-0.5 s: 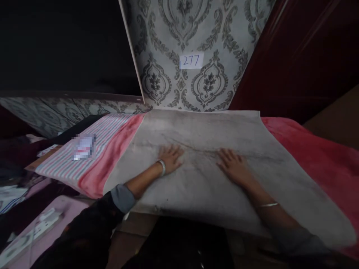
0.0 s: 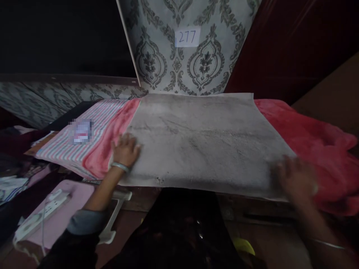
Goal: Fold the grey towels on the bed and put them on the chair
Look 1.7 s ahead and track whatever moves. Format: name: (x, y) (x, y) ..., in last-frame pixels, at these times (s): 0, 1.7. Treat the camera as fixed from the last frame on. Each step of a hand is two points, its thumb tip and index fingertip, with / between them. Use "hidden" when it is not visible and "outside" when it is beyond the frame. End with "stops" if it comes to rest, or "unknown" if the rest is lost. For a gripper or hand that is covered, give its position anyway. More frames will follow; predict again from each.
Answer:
left hand: (144, 146)/(144, 139) (174, 133)/(172, 123)
right hand: (276, 164)/(278, 150) (228, 134)/(228, 126)

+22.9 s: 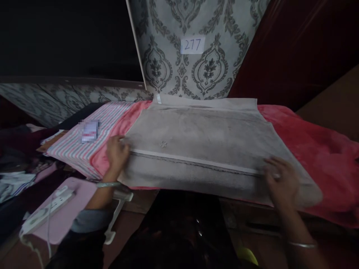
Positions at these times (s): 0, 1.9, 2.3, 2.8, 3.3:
right hand: (253, 166)/(250, 160) (258, 163)/(255, 157) (233, 164)/(235, 153) (234, 165)/(234, 154) (209, 143)/(209, 135)

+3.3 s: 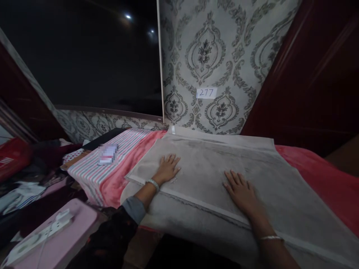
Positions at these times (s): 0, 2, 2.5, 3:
left hand: (180, 167)/(179, 157) (202, 157)/(203, 151) (200, 160)/(200, 154) unknown
right hand: (226, 181)/(225, 171) (231, 164)/(230, 157) (292, 195)/(296, 186) (287, 202)/(288, 191)

